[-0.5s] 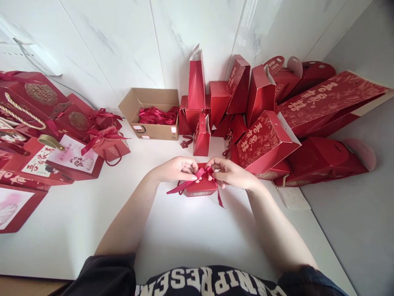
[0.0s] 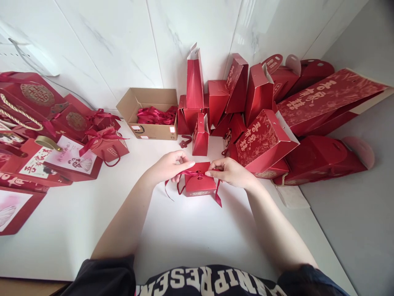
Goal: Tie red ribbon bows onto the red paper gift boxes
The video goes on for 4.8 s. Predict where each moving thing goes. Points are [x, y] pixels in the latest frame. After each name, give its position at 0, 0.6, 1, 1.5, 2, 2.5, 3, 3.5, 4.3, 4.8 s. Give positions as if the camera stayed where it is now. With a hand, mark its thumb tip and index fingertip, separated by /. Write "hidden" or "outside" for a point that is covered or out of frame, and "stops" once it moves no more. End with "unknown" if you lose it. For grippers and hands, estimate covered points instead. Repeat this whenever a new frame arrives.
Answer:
left hand: [196, 164]/[187, 170] [191, 182]/[187, 187] [200, 177]/[203, 178] [201, 174]/[201, 177] [199, 178]/[202, 175] [200, 180]/[199, 180] [200, 176]/[197, 175] [200, 175]/[193, 174] [200, 170]/[194, 172] [198, 169]/[193, 172]
right hand: [205, 174]/[209, 178] [207, 173]/[214, 175] [208, 172]/[214, 175] [206, 173]/[213, 174] [209, 175]/[205, 177] [203, 177]/[195, 177] [204, 172]/[200, 177] [201, 177]/[195, 171] [201, 172]/[200, 174] [201, 173]/[199, 176]

